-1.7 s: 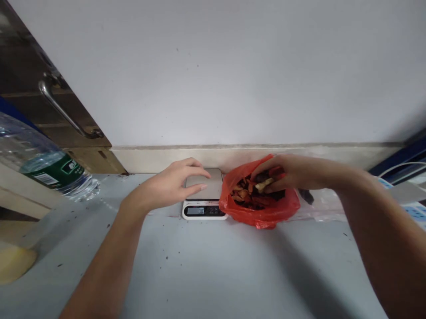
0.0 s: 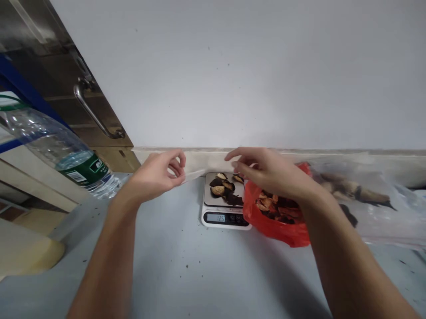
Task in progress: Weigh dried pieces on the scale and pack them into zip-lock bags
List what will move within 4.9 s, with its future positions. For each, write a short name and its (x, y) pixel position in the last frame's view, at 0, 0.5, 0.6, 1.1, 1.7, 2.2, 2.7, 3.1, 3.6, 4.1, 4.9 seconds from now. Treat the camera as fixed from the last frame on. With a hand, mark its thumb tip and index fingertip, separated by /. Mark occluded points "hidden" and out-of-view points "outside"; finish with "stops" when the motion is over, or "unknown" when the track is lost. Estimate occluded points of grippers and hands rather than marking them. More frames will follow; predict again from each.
small clear zip-lock bag: (186, 176) (202, 169) (207, 172) (192, 180) (194, 189) (195, 191) (190, 190) (188, 190) (189, 191) (190, 192) (195, 193)
left hand: (187, 177)/(182, 170) (200, 162)/(195, 160) (207, 162)/(202, 156) (203, 198)/(200, 163) (204, 208)/(202, 176) (203, 210)/(200, 178) (197, 207)/(195, 177) (195, 207)/(192, 177) (194, 209)/(193, 180) (195, 210)/(194, 182) (205, 213)/(202, 180)
right hand: (232, 164)/(222, 164) (209, 168)/(213, 186) (213, 167)/(223, 184) (237, 166)/(234, 165) (236, 178)/(231, 177) (269, 181)/(261, 185) (261, 169)/(263, 177) (238, 173)/(230, 163) (235, 198)/(221, 172) (221, 202)/(220, 178) (237, 190)/(229, 185)

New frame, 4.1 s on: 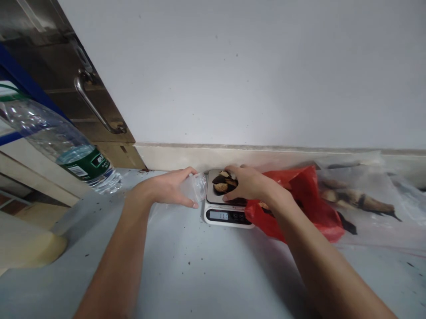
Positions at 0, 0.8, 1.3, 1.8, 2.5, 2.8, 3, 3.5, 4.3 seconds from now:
handful of dried pieces: (225, 183) (230, 185) (227, 181) (219, 188) (231, 179) (226, 167) (198, 196) (216, 206) (222, 197)
small clear zip-lock bag: (194, 189) (199, 190) (201, 191) (201, 181) (195, 186) (206, 188) (204, 184) (215, 191) (220, 186)
left hand: (199, 207)/(197, 179) (208, 210)/(205, 177) (210, 210)/(208, 177) (217, 198)/(211, 169) (207, 201)/(202, 176) (219, 207)/(211, 178) (221, 197)/(211, 172) (206, 167)/(212, 154) (220, 163)/(211, 173)
right hand: (225, 200)/(223, 175) (241, 187)/(232, 183) (237, 180)/(232, 177) (211, 160)/(209, 163) (229, 186)/(224, 186) (213, 172)/(216, 170) (205, 162)/(207, 157) (215, 168)/(224, 173) (214, 164)/(220, 172)

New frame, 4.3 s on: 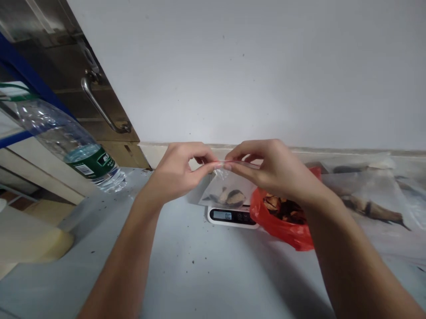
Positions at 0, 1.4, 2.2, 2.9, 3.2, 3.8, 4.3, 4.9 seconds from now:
handful of dried pieces: (226, 197) (238, 195) (379, 181) stops
small clear zip-lock bag: (224, 186) (249, 177) (382, 182) stops
left hand: (225, 163)/(216, 173) (251, 151)/(259, 129) (317, 210)/(320, 209) (303, 224)/(306, 231) (318, 235)/(318, 233) (227, 187)/(221, 190) (221, 196)/(219, 188) (227, 187)/(226, 184)
right hand: (220, 164)/(225, 172) (243, 180)/(236, 179) (401, 200)/(373, 182) (378, 213)/(358, 190) (378, 201)/(364, 180) (274, 180)/(274, 190) (271, 194)/(273, 202) (298, 183)/(314, 193)

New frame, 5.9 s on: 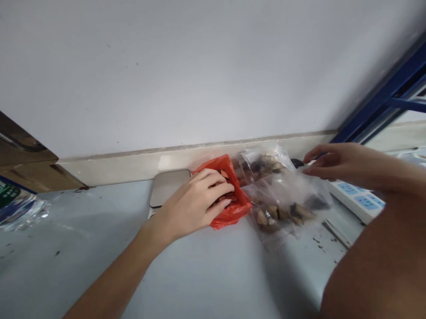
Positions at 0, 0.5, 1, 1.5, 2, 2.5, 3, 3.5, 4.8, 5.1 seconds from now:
clear zip-lock bag for pale and dark slices: (306, 200) (229, 191) (172, 182) (161, 174) (165, 198) (161, 197) (160, 200) (161, 201) (168, 190) (170, 175)
left hand: (227, 199)/(234, 194) (208, 174)/(223, 157) (155, 151)/(149, 152) (143, 154)/(137, 155) (178, 191)/(173, 194) (178, 194)/(171, 194) (176, 196)/(173, 196) (179, 196)/(176, 196) (170, 183)/(170, 187) (157, 160)/(161, 156)
right hand: (294, 168)/(302, 168) (219, 153)/(230, 134) (180, 173)/(201, 177) (175, 186)/(190, 188) (164, 197)/(182, 195) (158, 197)/(174, 189) (165, 195)/(172, 194) (172, 192)/(176, 193) (187, 177)/(178, 178) (182, 188)/(173, 154)

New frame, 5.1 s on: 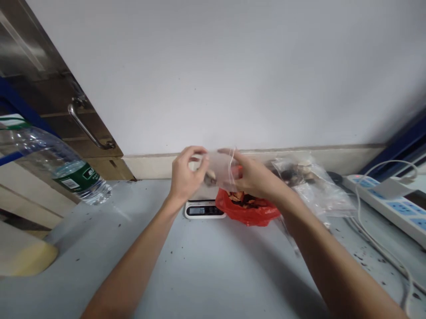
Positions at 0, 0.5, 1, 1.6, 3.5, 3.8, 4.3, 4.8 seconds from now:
clear zip-lock bag for pale and dark slices: (219, 169) (240, 160) (249, 157) (190, 160) (166, 205) stops
clear zip-lock bag of pale chunks: (312, 223) (312, 223) (312, 223) (312, 223) (312, 223) (317, 205) (248, 189) (223, 175)
left hand: (207, 158)/(208, 155) (225, 148)/(218, 151) (246, 139)/(245, 147) (168, 152)/(165, 146) (255, 183)/(262, 189) (264, 183)/(267, 172) (242, 164)/(239, 174) (206, 149)/(203, 151)
right hand: (222, 183)/(215, 155) (260, 175)/(254, 177) (278, 174)/(270, 171) (212, 166)/(216, 168) unknown

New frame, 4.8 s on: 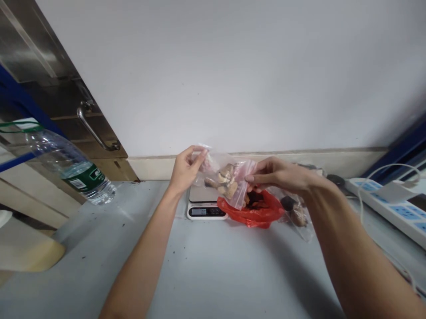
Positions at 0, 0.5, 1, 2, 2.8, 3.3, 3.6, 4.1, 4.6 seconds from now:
clear zip-lock bag of pale chunks: (225, 177) (225, 186) (223, 181) (239, 169) (252, 162) (245, 164) (246, 167) (251, 162) (256, 160)
left hand: (208, 151)/(205, 153) (233, 184)/(235, 191) (216, 178)/(213, 186) (227, 155)/(214, 141) (262, 147)/(253, 141) (244, 143)/(234, 141) (242, 144)/(232, 142) (247, 178)/(239, 156) (242, 178)/(234, 175)
right hand: (241, 185)/(248, 190) (222, 182)/(234, 185) (230, 182)/(240, 185) (269, 193)/(262, 196) (267, 179)/(269, 182) (259, 175)/(266, 176) (256, 175)/(269, 176) (263, 175)/(269, 178) (265, 173)/(271, 175)

